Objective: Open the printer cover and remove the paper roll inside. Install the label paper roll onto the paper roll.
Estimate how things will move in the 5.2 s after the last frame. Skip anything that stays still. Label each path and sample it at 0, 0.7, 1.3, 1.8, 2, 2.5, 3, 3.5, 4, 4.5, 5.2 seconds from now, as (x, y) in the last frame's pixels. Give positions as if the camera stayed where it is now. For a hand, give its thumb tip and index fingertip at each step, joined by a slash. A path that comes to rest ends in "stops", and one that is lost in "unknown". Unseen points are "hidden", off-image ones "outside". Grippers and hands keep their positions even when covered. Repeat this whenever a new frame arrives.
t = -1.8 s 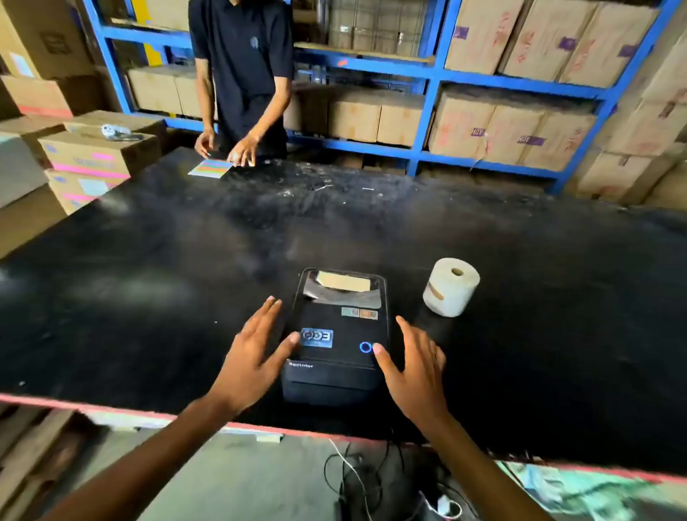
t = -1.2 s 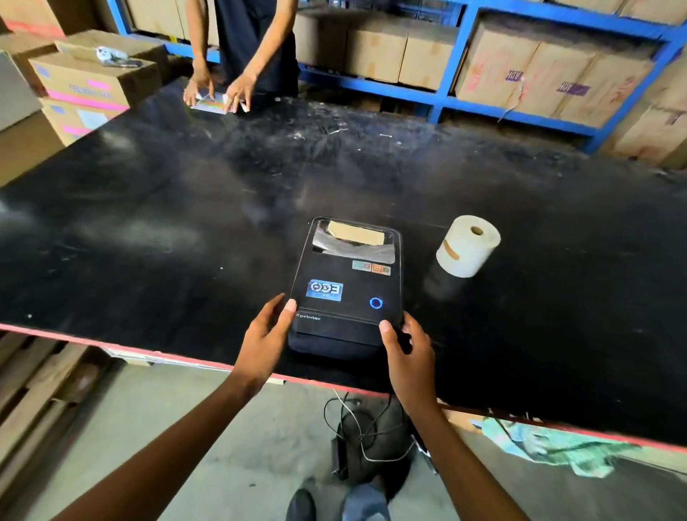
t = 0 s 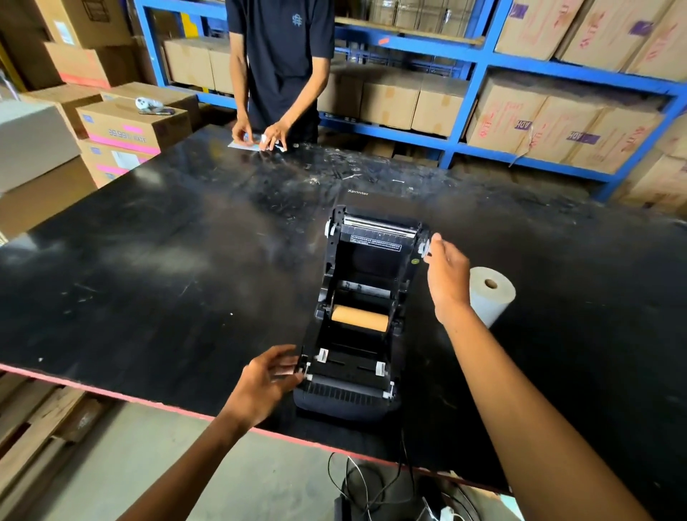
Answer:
black label printer with hinged cover: (360, 317) (362, 301) stops
white label paper roll: (488, 297) (488, 297) (488, 297) (488, 297) (488, 297) (488, 297) (485, 297) (491, 299) (539, 333) (548, 342) (507, 343)
empty brown cardboard core: (360, 318) (388, 294) (520, 365) (512, 376) (493, 366) (483, 374) stops
black plastic roll spindle: (394, 323) (420, 307) (549, 374) (533, 382) (517, 375) (481, 397) stops
black spindle end guide: (325, 312) (356, 284) (463, 330) (471, 359) (469, 349) (469, 349) (469, 349) (469, 349) hidden hidden hidden
strip of brown tape: (465, 303) (465, 303) (465, 303) (465, 303) (465, 303) (465, 303) (468, 303) (495, 288) (557, 331) (578, 348) (552, 423)
left hand: (300, 378)/(299, 351) (368, 300)/(362, 269) (467, 339)/(461, 322) (501, 364)/(491, 351) (483, 368)/(477, 356) (476, 379)/(470, 364) (463, 287)/(462, 301) (473, 281)/(474, 300) (559, 315)/(541, 329) (575, 328)/(557, 339) (521, 322)/(506, 333)
right hand: (434, 236)/(420, 246) (409, 314)/(418, 304) (551, 374)/(551, 366) (535, 380)/(534, 374) (537, 372)/(534, 365) (511, 391)/(512, 388) (494, 298)/(501, 283) (518, 290)/(515, 298) (594, 330)/(598, 313) (585, 336)/(586, 339) (549, 412)/(553, 419)

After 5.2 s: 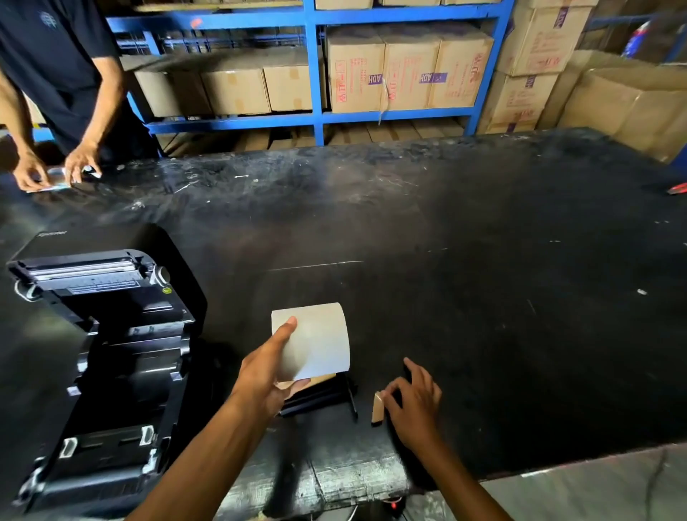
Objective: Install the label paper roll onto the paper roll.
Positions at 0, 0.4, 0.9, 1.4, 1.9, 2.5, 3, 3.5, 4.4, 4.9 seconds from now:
white label paper roll: (311, 341) (298, 339) (270, 329) (282, 310) (306, 306) (352, 314) (365, 328) (368, 330) (321, 330) (272, 341)
black plastic roll spindle: (320, 397) (316, 400) (362, 341) (363, 292) (349, 300) (309, 309) (322, 324) (325, 325) (272, 332) (219, 345)
black spindle end guide: hidden hidden hidden hidden hidden hidden (304, 357) (301, 348) (270, 334) (217, 350)
left hand: (297, 322)/(296, 335) (283, 321)/(284, 335) (248, 317)/(252, 327) (251, 301)/(263, 302) (283, 288)/(286, 302) (288, 295)/(306, 309) (314, 367)/(303, 352) (296, 355)/(290, 338) (261, 339)/(263, 317) (209, 358)/(212, 336)
right hand: (382, 392)/(385, 399) (352, 371)/(360, 371) (384, 322)/(390, 318) (393, 287)/(400, 277) (348, 293)/(342, 276) (364, 291)/(357, 289) (375, 305)/(368, 305) (380, 306)/(374, 306) (329, 308)/(322, 306) (275, 322)/(272, 315)

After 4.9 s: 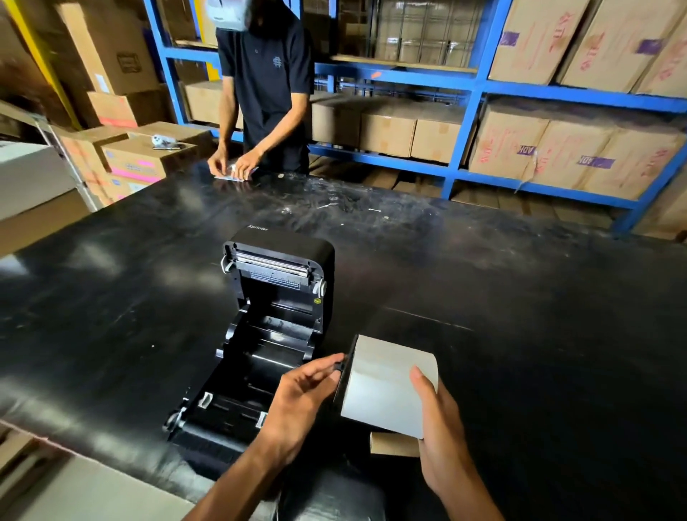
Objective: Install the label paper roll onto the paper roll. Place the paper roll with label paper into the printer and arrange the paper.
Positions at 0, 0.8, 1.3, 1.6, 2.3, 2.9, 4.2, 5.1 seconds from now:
white label paper roll: (390, 385) (240, 350) (241, 340) (241, 340) (251, 356) (249, 357) (252, 363) (252, 362)
left hand: (340, 379)/(347, 359) (203, 325)/(222, 346) (217, 331)/(230, 323) (221, 343)/(233, 325) (228, 367)/(235, 339) (223, 371)/(210, 378) (219, 388)/(213, 391) (218, 384)/(210, 386)
right hand: (409, 371)/(405, 362) (256, 347)/(276, 323) (245, 342)/(287, 314) (235, 351)/(288, 319) (249, 371)/(292, 336) (265, 380)/(261, 399) (262, 404)/(255, 410) (262, 408)/(257, 422)

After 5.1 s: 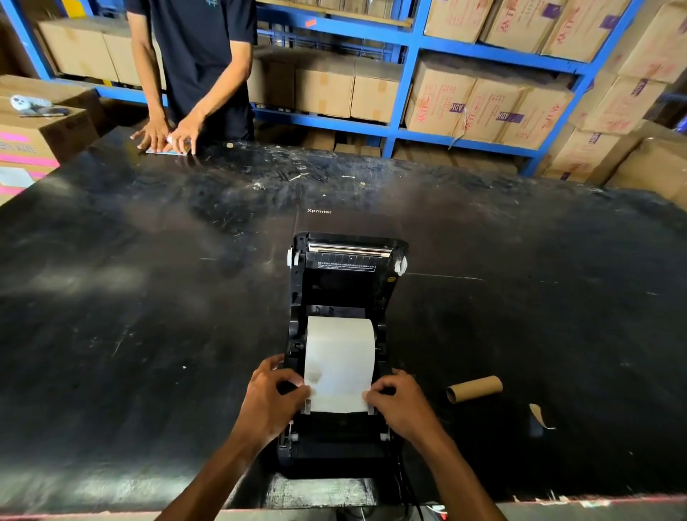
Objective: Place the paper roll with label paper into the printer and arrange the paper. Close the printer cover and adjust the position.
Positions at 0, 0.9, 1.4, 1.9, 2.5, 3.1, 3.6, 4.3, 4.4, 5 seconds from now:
black label printer with hinged cover: (340, 346) (340, 346) (340, 346) (340, 346) (340, 346) (340, 346) (340, 346) (340, 349) (338, 345) (333, 364)
white label paper roll: (339, 354) (337, 357) (336, 358) (337, 360) (338, 366) (356, 389) (373, 452) outside stops
left hand: (311, 385)/(309, 390) (309, 386)/(310, 391) (307, 384)/(309, 393) (312, 382)/(310, 385) (306, 386)/(306, 392) (322, 449)/(326, 446) (310, 519)/(313, 511) (276, 423)/(296, 464) (274, 413)/(291, 450) (259, 397)/(291, 449)
right hand: (362, 395)/(369, 409) (361, 387)/(366, 403) (362, 383)/(364, 400) (365, 389)/(366, 402) (352, 438)/(359, 431) (364, 446)/(367, 452) (360, 519)/outside (373, 310)/(368, 299) (365, 260)/(367, 235) (372, 390)/(375, 377)

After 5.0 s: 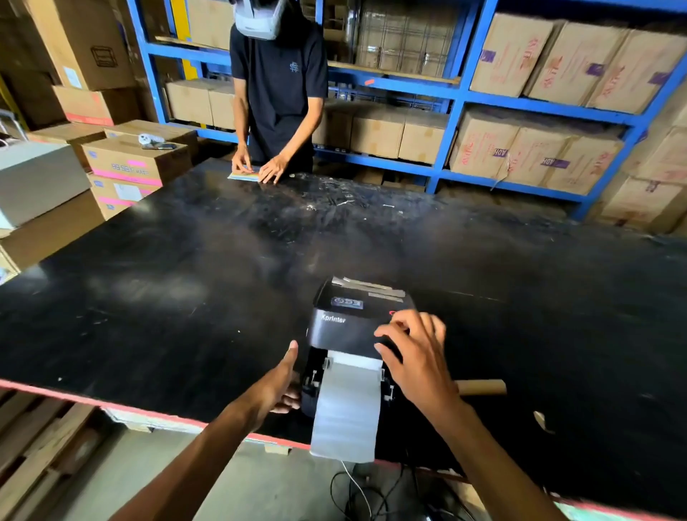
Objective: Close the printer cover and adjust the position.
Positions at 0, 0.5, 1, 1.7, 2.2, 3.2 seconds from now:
left hand: (295, 341)/(312, 391) (313, 354)/(289, 367) (308, 360)/(308, 380) (308, 362)/(313, 388) stops
right hand: (379, 345)/(381, 333) (388, 369)/(412, 348) (391, 378)/(391, 375) (390, 378)/(392, 373) (391, 378)/(392, 373) (390, 380)/(387, 374)

